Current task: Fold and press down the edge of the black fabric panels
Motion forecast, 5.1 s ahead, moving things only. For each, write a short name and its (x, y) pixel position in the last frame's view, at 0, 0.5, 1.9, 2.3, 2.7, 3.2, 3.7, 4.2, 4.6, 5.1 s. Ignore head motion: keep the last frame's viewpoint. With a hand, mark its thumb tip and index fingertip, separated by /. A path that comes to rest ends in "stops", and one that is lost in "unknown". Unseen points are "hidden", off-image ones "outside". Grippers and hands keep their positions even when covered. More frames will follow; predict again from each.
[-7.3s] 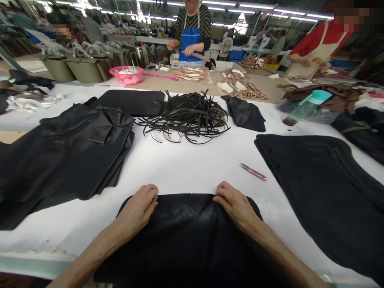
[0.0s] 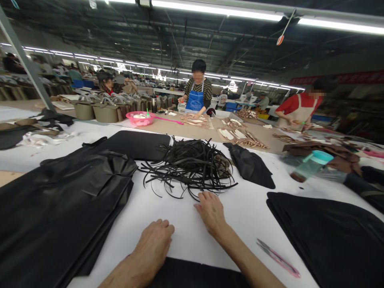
thin black strip: hidden (201, 223) outside outside outside outside outside outside stops
thin black strip: hidden (222, 210) hidden hidden hidden hidden hidden hidden hidden outside
left hand: (166, 238)/(172, 242) (191, 230)/(207, 217) outside outside outside outside outside outside outside outside
right hand: (200, 203)/(199, 200) (209, 227)/(209, 236) outside outside outside outside outside outside outside outside

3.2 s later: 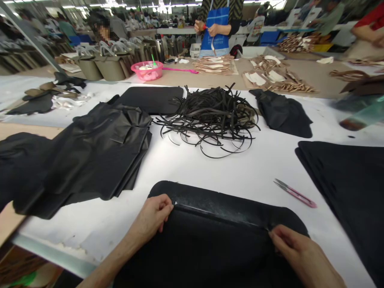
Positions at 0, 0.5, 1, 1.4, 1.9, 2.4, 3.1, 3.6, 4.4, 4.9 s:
thin black strip: hidden hidden hidden hidden outside outside (213, 251) (222, 212) (220, 211) (216, 210)
left hand: (172, 205)/(170, 212) (172, 207)/(168, 211) (169, 204)/(170, 202) (209, 235)/(227, 226) (184, 227)/(199, 218) (154, 220)/(169, 209) (206, 245)/(203, 261) (180, 201)/(179, 205) (174, 198)/(173, 203) (175, 198)/(173, 204)
right hand: (269, 234)/(275, 246) (270, 233)/(276, 246) (284, 236)/(290, 247) (260, 260)/(235, 224) (300, 273)/(268, 234) (291, 259)/(281, 233) (225, 244)/(226, 256) (270, 223)/(273, 238) (266, 220)/(271, 233) (269, 219)/(275, 234)

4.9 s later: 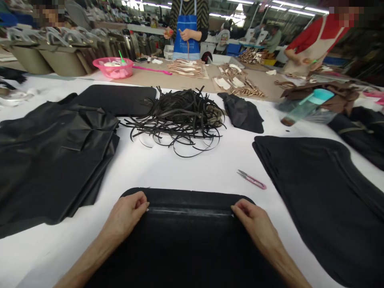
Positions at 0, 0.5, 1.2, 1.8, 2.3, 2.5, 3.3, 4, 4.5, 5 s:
left hand: (147, 203)/(144, 210) (152, 202)/(144, 209) (147, 201)/(141, 207) (147, 202)/(145, 209) (146, 200)/(145, 207) (140, 196)/(143, 193) (162, 223)/(178, 207) (178, 259)/(195, 243) (172, 251)/(196, 239) (207, 223)/(216, 221)
right hand: (234, 206)/(239, 218) (237, 209)/(238, 218) (237, 210)/(240, 215) (234, 204)/(236, 210) (259, 195)/(259, 202) (249, 206)/(242, 202) (225, 224)/(211, 210) (195, 196)/(193, 190) (202, 185)/(203, 191) (209, 188)/(208, 191)

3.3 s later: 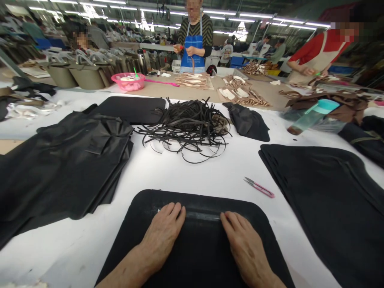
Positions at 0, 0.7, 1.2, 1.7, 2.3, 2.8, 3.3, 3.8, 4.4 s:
black fabric panel with slit: (197, 246) (197, 246) (189, 249) (194, 250) (195, 252) stops
thin black strip: (198, 210) (190, 208) hidden hidden hidden hidden hidden hidden hidden
left hand: (171, 225)/(186, 210) (186, 260)/(202, 245) (180, 251)/(203, 241) (213, 226)/(222, 225) (194, 224)/(196, 228) (162, 216)/(173, 216) (174, 217)/(184, 214) (183, 224)/(187, 225) (180, 233)/(191, 228)
right hand: (231, 229)/(218, 214) (202, 200)/(199, 195) (209, 189)/(210, 194) (215, 192)/(215, 195) (228, 225)/(224, 232) (200, 227)/(195, 229) (195, 224)/(188, 224) (196, 225)/(191, 223) (199, 231)/(193, 225)

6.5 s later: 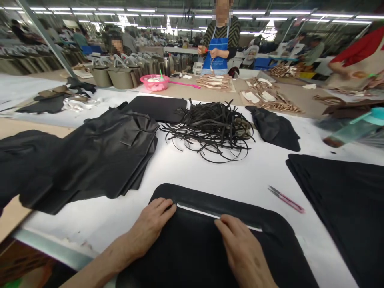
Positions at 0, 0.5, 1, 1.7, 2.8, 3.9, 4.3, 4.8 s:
left hand: (164, 214)/(177, 209) (165, 201)/(175, 198) (178, 204)/(184, 205) (179, 199)/(184, 201) (182, 196)/(184, 202) (165, 204)/(181, 201) (196, 214)/(211, 208) (207, 218)/(217, 211)
right hand: (226, 233)/(214, 222) (207, 220)/(200, 222) (192, 209)/(187, 209) (200, 205)/(197, 207) (228, 209)/(225, 216) (230, 207)/(227, 213) (227, 207)/(225, 212) (243, 219)/(239, 213)

